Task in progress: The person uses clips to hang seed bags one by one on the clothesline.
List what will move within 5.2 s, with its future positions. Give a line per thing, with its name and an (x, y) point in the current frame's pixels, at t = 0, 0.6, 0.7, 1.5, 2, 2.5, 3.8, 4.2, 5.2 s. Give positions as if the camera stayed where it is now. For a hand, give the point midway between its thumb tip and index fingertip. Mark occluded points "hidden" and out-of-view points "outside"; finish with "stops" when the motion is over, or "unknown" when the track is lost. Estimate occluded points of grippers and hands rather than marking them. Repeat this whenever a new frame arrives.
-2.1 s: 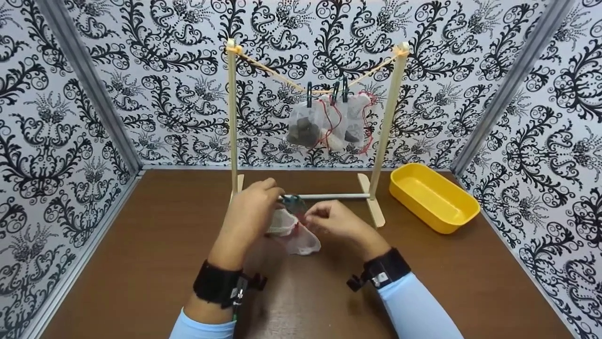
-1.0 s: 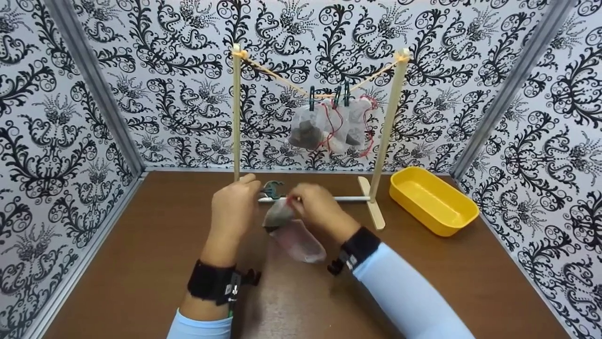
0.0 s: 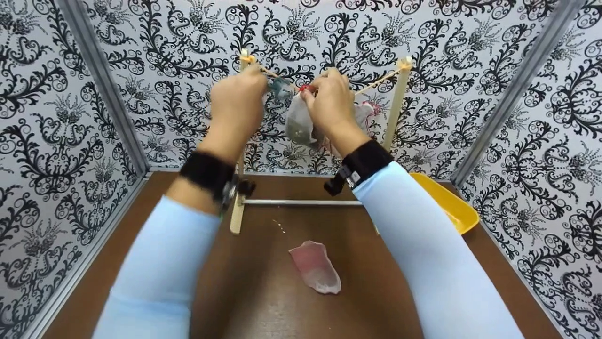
mesh bag of green seeds: (299, 121) (304, 123) (303, 124) (296, 120) (297, 123) (294, 124) (290, 131) stops
dark green clip: (279, 87) (291, 90) (291, 91) hidden hidden hidden (291, 99) stops
left hand: (262, 93) (277, 77) (278, 78) (277, 80) (275, 86) (276, 88) (279, 197) (321, 219) (347, 253)
right hand: (305, 97) (306, 94) (305, 94) (300, 92) (299, 97) (301, 103) (391, 123) (429, 168) (417, 214)

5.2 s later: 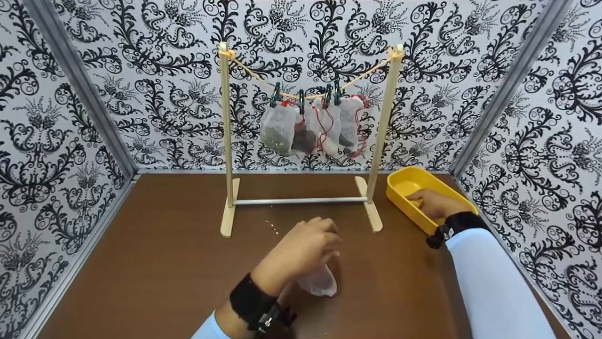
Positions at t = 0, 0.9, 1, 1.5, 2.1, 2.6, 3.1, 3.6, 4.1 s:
mesh bag of pink seeds: (318, 279) (318, 279) (318, 279) (318, 279) (318, 279) (318, 279) (318, 279) (305, 248) (314, 234)
dark green clip: hidden (412, 196) (410, 194) (360, 186) (317, 213) (318, 215) (296, 203) stops
left hand: (342, 254) (330, 243) (326, 240) (306, 216) (310, 213) (310, 219) (283, 206) stops
right hand: (414, 209) (415, 202) (414, 196) (366, 182) (322, 205) (324, 207) (321, 249) (316, 240) (331, 242)

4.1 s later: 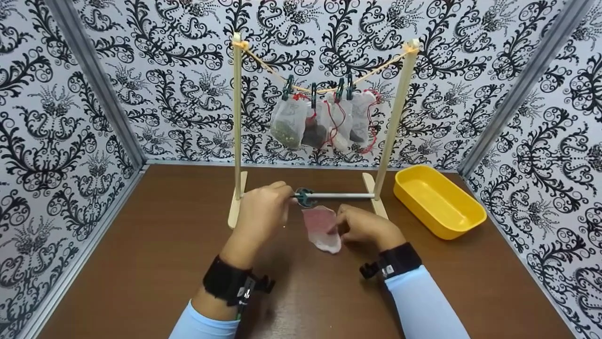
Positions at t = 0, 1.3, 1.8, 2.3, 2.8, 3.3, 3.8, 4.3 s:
mesh bag of pink seeds: (322, 229) (402, 111) (381, 99) (382, 101) (377, 106) stops
dark green clip: (305, 198) (345, 70) (359, 67) (365, 74) (363, 80) stops
left hand: (293, 201) (331, 72) (347, 60) (357, 66) (356, 78) (296, 132) (268, 176) unknown
right hand: (337, 237) (408, 107) (387, 93) (388, 92) (380, 102) (393, 137) (369, 174) unknown

